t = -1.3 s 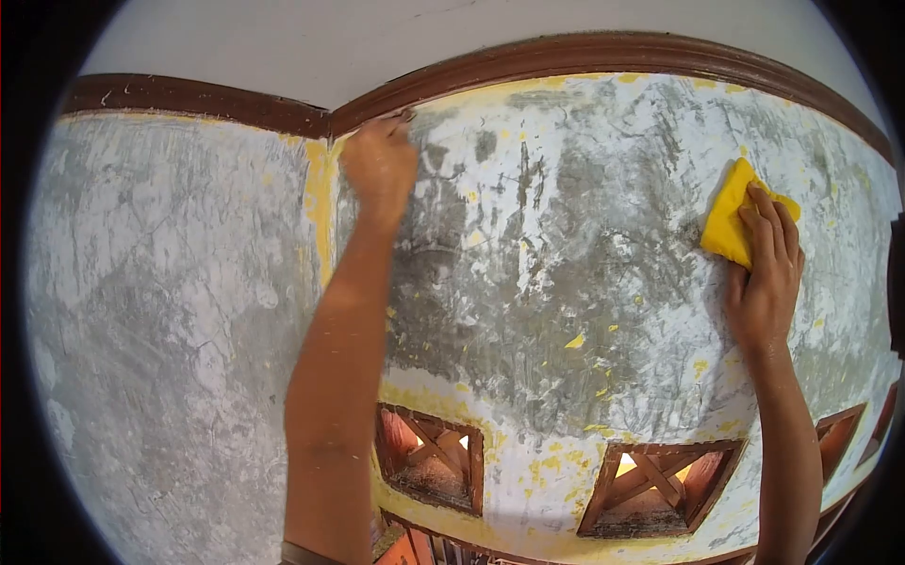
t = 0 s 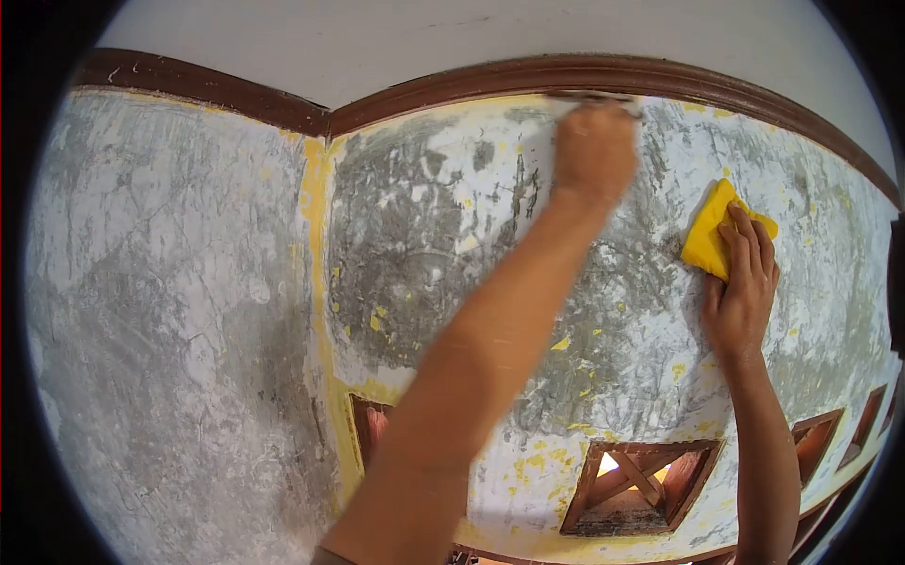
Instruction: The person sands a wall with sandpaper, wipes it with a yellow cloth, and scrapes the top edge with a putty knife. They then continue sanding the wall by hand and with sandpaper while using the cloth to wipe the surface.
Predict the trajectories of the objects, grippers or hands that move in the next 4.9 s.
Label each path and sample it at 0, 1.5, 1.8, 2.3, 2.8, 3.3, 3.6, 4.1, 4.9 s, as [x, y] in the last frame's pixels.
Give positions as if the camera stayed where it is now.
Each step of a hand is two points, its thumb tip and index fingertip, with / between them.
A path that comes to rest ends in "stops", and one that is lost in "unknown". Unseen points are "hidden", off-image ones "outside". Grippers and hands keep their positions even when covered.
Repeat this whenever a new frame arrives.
folded gray sandpaper: [594, 99] [405, 117] [561, 99] [425, 112] [438, 115] [432, 109] [455, 106] [412, 134] [471, 103]
left hand: [589, 122]/[604, 114] [419, 131]/[429, 121] [556, 122]/[571, 114] [441, 133]/[453, 124] [435, 133]/[446, 120] [427, 123]/[421, 115] [482, 132]/[489, 124] [443, 147]/[457, 134] [490, 111]/[486, 104]

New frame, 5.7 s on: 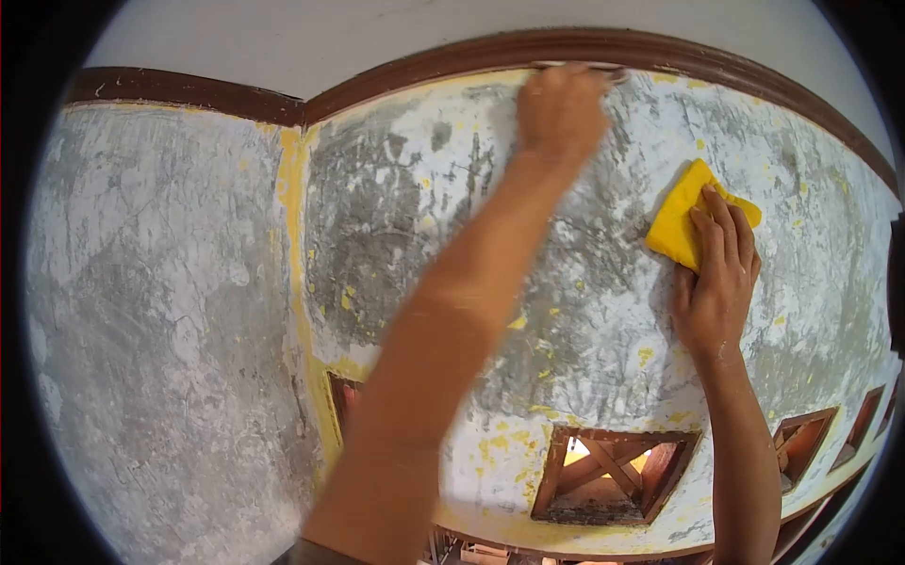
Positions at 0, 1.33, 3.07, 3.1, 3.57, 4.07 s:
yellow cloth: [689, 216] [687, 218] outside outside outside outside
folded gray sandpaper: [583, 68] [449, 74] outside outside outside outside
left hand: [568, 91]/[586, 85] [455, 92]/[465, 82] unknown

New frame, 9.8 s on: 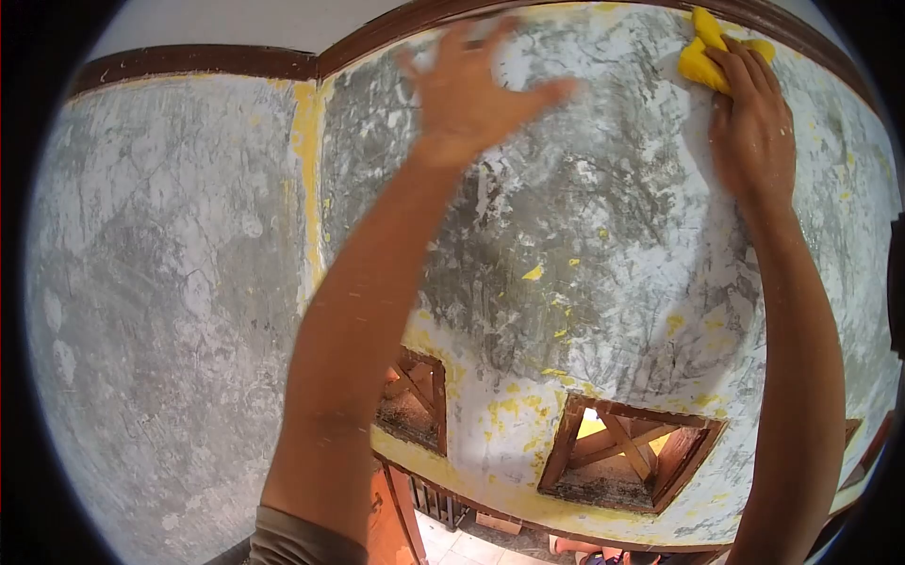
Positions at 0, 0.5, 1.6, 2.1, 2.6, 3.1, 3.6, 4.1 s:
folded gray sandpaper: [478, 28] [465, 22] [588, 10] [552, 13] [502, 14] [453, 25] [465, 30] [465, 32]
left hand: [571, 99]/[503, 24] [573, 70]/[493, 17] [699, 105]/[615, 5] [643, 105]/[567, 18] [588, 79]/[513, 14] [532, 80]/[475, 27] [539, 98]/[461, 29] [507, 53]/[467, 21]

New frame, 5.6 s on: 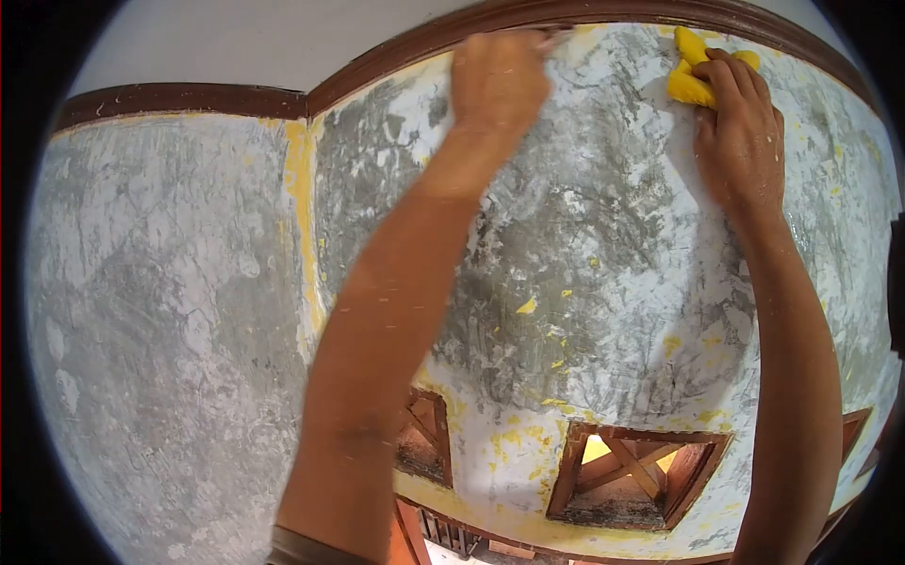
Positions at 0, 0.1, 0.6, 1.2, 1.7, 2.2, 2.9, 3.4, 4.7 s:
folded gray sandpaper: [529, 35] [426, 61] [441, 53] [445, 53] [470, 46] [502, 42] [397, 71] [426, 61] [405, 70]
left hand: [528, 54]/[528, 47] [445, 74]/[445, 67] [449, 66]/[450, 60] [457, 67]/[460, 60] [484, 58]/[499, 54] [510, 69]/[526, 54] [407, 82]/[413, 70] [441, 68]/[444, 58] [418, 74]/[423, 59]

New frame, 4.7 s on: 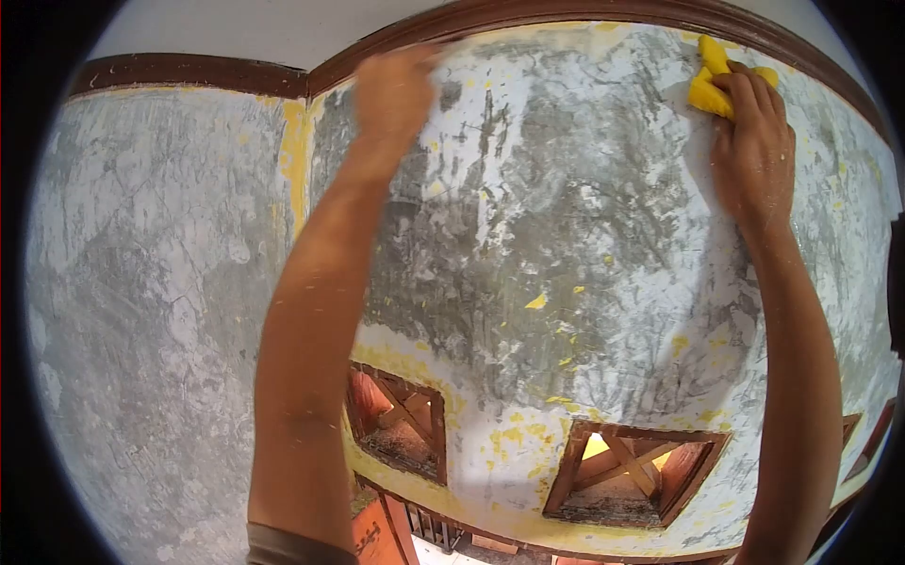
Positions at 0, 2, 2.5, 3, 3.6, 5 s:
yellow cloth: [717, 79] hidden hidden [618, 43] [342, 350] [671, 503]
folded gray sandpaper: [419, 51] hidden hidden hidden hidden [431, 557]

